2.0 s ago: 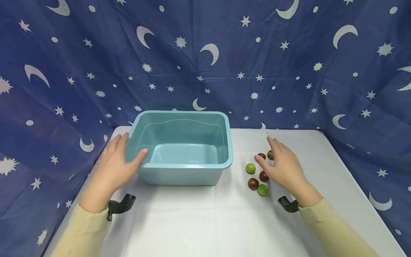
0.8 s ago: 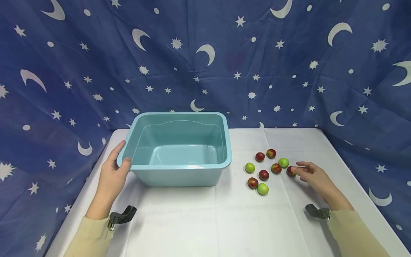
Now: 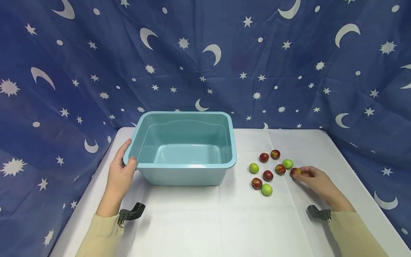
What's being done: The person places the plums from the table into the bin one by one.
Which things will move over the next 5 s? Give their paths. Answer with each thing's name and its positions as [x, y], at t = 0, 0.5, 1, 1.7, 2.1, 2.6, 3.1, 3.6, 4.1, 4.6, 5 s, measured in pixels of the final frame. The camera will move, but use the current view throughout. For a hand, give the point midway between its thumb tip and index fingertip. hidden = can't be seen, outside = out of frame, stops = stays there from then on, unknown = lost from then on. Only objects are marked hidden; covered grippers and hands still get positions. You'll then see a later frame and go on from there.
red and yellow plum: [295, 173] [296, 172] [298, 160] [263, 136] [249, 132] [235, 129] [228, 127] [223, 129] [220, 130] [220, 132] [213, 130]
right hand: [295, 173] [297, 172] [298, 159] [263, 137] [249, 132] [234, 129] [227, 127] [222, 128] [218, 131] [217, 133] [210, 130]

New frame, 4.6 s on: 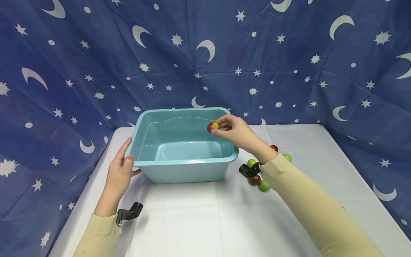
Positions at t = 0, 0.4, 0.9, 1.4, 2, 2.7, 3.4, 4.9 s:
red and yellow plum: [213, 127] [204, 124] [193, 124] [192, 124] [202, 156] stops
green plum: [286, 158] [286, 158] [286, 158] [286, 158] [286, 158] [286, 158] [286, 158] [285, 144]
right hand: [213, 129] [205, 126] [194, 126] [194, 126] [197, 122] [250, 131] [285, 151] [287, 144]

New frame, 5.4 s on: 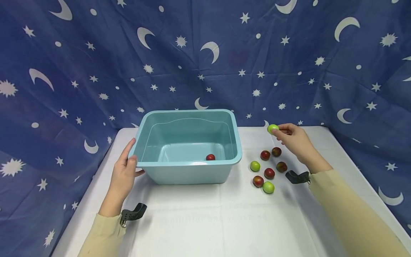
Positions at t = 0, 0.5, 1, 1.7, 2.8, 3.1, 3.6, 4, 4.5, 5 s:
green plum: [273, 129] [261, 120] [236, 105] [192, 115] [184, 150] stops
right hand: [274, 129] [262, 120] [237, 104] [197, 115] [198, 119] [213, 114] [244, 126] [265, 141] [280, 154] [282, 160]

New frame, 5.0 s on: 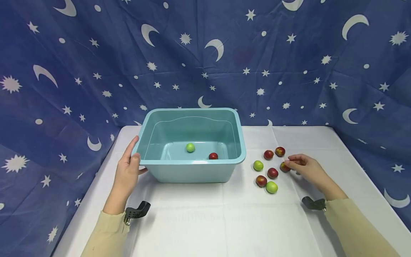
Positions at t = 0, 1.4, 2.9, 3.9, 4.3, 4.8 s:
red and yellow plum: [285, 167] [285, 167] [261, 121] [212, 104] [203, 113] [200, 127]
right hand: [286, 160] [284, 164] [260, 120] [211, 104] [201, 114] [199, 127]

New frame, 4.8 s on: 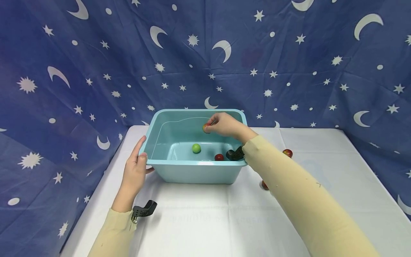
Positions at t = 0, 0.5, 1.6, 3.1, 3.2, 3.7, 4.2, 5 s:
red and yellow plum: [207, 128] [207, 155] hidden hidden hidden hidden hidden hidden
right hand: [206, 128] [208, 123] [268, 131] [288, 151] stops

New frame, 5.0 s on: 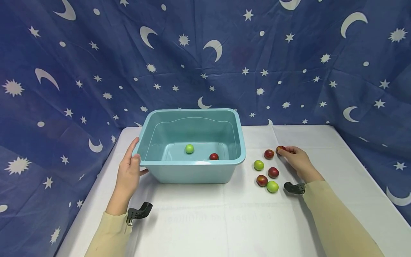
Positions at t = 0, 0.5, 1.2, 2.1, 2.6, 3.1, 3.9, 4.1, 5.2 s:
red and yellow plum: [281, 151] [281, 150] [283, 138] [247, 106] [217, 105] [200, 114] [199, 123] [199, 126] [195, 152]
right hand: [281, 149] [282, 148] [283, 136] [247, 105] [217, 105] [200, 115] [199, 125] [199, 127] [254, 128]

